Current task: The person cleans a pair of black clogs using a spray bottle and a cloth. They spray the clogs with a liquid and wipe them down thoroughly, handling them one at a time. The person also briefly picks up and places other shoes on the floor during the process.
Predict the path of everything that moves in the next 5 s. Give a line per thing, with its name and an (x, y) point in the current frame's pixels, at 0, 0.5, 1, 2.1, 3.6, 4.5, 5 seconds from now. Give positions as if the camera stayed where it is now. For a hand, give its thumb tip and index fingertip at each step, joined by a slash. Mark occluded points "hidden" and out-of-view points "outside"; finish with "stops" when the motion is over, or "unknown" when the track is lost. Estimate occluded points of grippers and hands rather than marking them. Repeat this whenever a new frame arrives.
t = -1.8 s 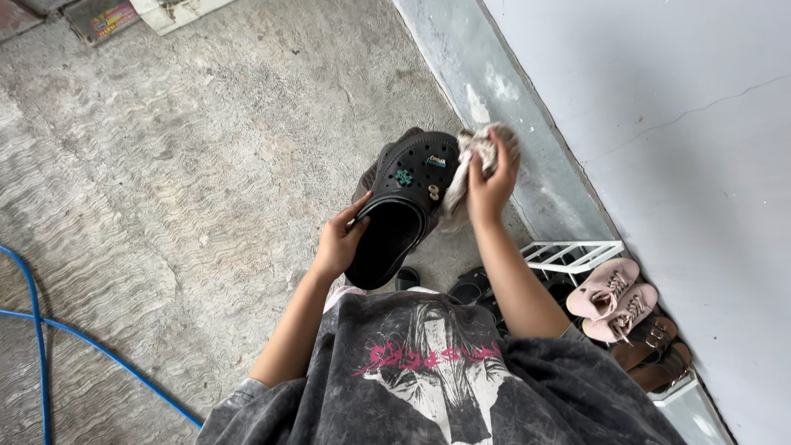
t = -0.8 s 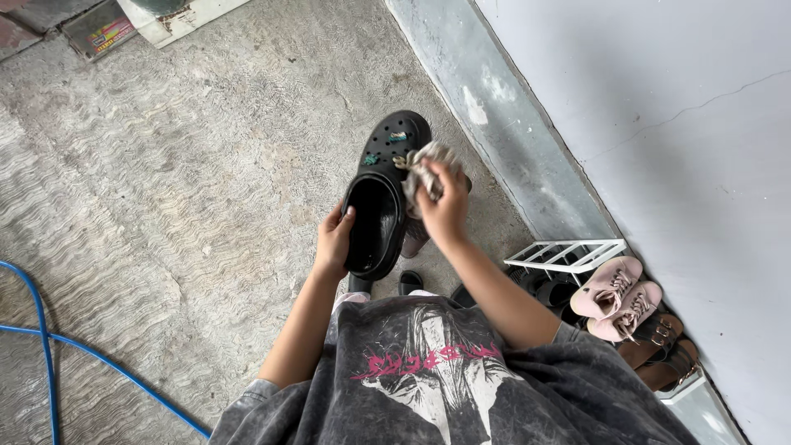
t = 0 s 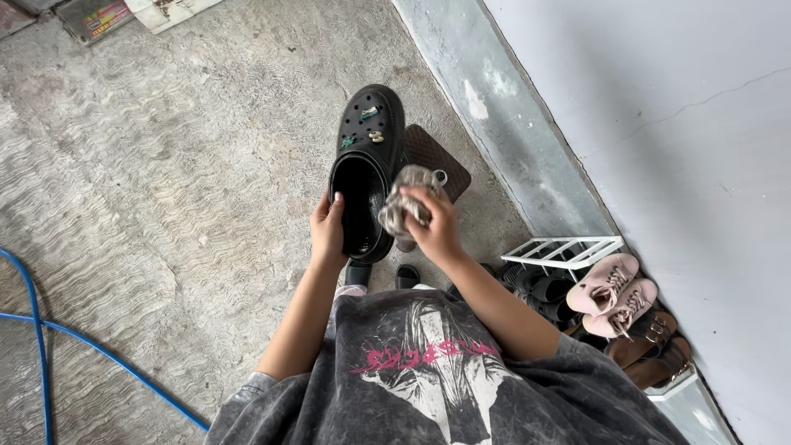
black clog with green charms: (367, 171) (372, 172) (367, 169) (395, 169) (414, 179) (411, 186) (401, 208)
dirty white cloth: (409, 198) (417, 168) (444, 196) (434, 169) (393, 204) (400, 204) (445, 167)
left hand: (340, 195)/(342, 181) (368, 200)/(350, 175) (356, 201)/(336, 173) (381, 218)/(365, 180) (381, 217)/(367, 199) (383, 219)/(363, 200) (377, 225)/(366, 210)
right hand: (403, 211)/(402, 192) (405, 188)/(425, 165) (437, 201)/(446, 178) (423, 191)/(426, 178) (392, 210)/(395, 202) (400, 208)/(404, 200) (437, 175)/(445, 163)

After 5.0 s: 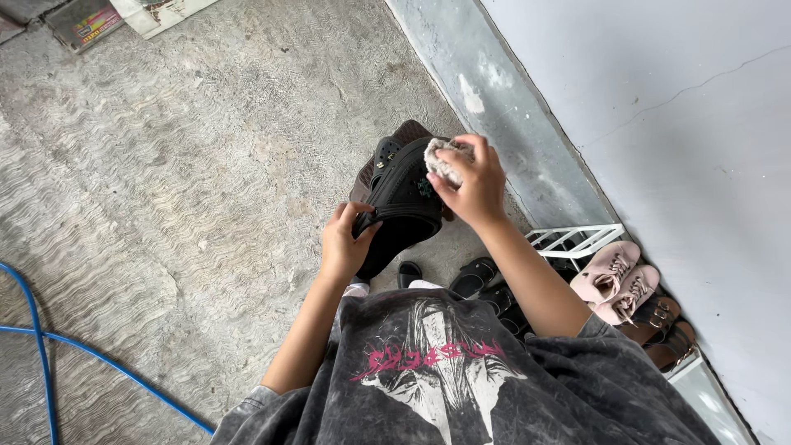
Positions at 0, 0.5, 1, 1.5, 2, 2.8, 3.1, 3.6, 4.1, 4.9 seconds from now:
black clog with green charms: (400, 204) (395, 210) (398, 220) (396, 207) (391, 185) (397, 187) (395, 192) (385, 178) (393, 173) (390, 179)
dirty white cloth: (442, 161) (440, 189) (428, 186) (428, 182) (437, 178) (435, 173) (432, 185) (430, 224) (419, 179) (415, 182)
left hand: (377, 222)/(365, 207) (362, 221)/(355, 216) (371, 231)/(365, 221) (359, 226)/(351, 216) (355, 210)/(350, 209) (363, 205)/(356, 208) (368, 217)/(357, 204) (374, 219)/(366, 201) (372, 220)/(370, 197) (361, 214)/(363, 191)
right hand: (435, 170)/(443, 157) (443, 195)/(439, 184) (430, 192)/(427, 188) (433, 199)/(422, 187) (430, 192)/(431, 166) (427, 187)/(426, 168) (416, 203)/(422, 179) (420, 242)/(418, 222) (399, 208)/(396, 191) (406, 199)/(408, 174)

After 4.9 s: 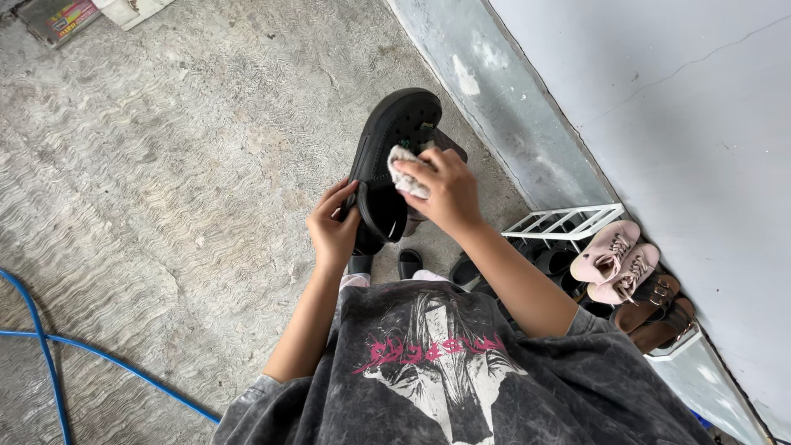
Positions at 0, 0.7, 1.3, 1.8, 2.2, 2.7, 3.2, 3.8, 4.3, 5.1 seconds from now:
black clog with green charms: (383, 169) (379, 163) (388, 178) (394, 179) (394, 181) (393, 184) (399, 201) (401, 195) (409, 192) (384, 170)
dirty white cloth: (408, 172) (424, 191) (416, 179) (429, 169) (447, 171) (439, 167) (407, 183) (425, 164) (459, 146) (426, 192)
left hand: (355, 206)/(355, 183) (346, 200)/(341, 187) (355, 211)/(356, 191) (360, 205)/(356, 189) (362, 210)/(358, 193) (362, 215)/(361, 194) (384, 226)/(387, 204) (378, 222)/(385, 198) (372, 223)/(376, 198) (353, 202)/(348, 186)
right hand: (400, 189)/(401, 164) (415, 197)/(419, 186) (420, 204)/(403, 179) (420, 187)/(425, 160) (437, 179)/(439, 164) (428, 170)/(428, 151) (396, 197)/(401, 168) (425, 168)/(432, 160) (447, 147)/(458, 143) (417, 190)/(421, 188)

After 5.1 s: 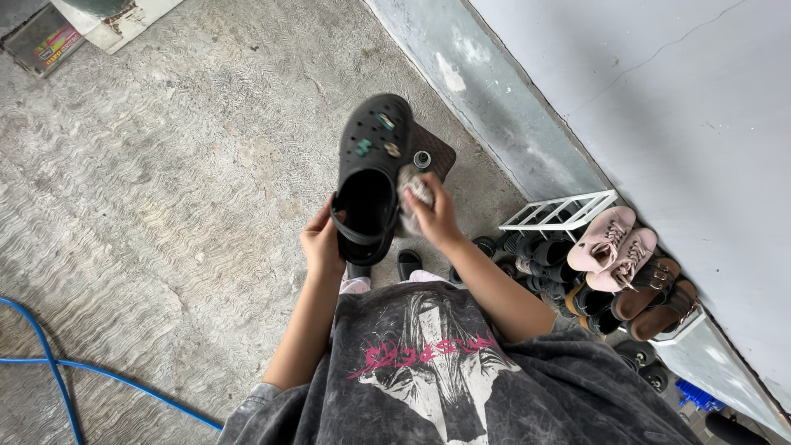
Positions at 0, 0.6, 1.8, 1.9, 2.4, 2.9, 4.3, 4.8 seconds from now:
black clog with green charms: (371, 177) (372, 181) (386, 180) (372, 169) (396, 178) (394, 217) (388, 206) (392, 192)
dirty white cloth: (414, 197) (412, 193) (435, 170) (422, 183) (454, 170) (439, 170) (439, 151) (437, 184)
left hand: (342, 211)/(336, 195) (343, 209)/(338, 196) (365, 218)/(337, 189) (363, 210)/(333, 186) (396, 214)/(361, 163) (389, 246)/(387, 188) (395, 228)/(377, 181) (387, 217)/(374, 177)
right hand: (405, 195)/(408, 192) (401, 199)/(406, 193) (423, 177)/(437, 158) (405, 203)/(421, 176) (430, 197)/(432, 172) (438, 189)/(443, 166) (427, 176)/(424, 174) (453, 174)/(456, 185)

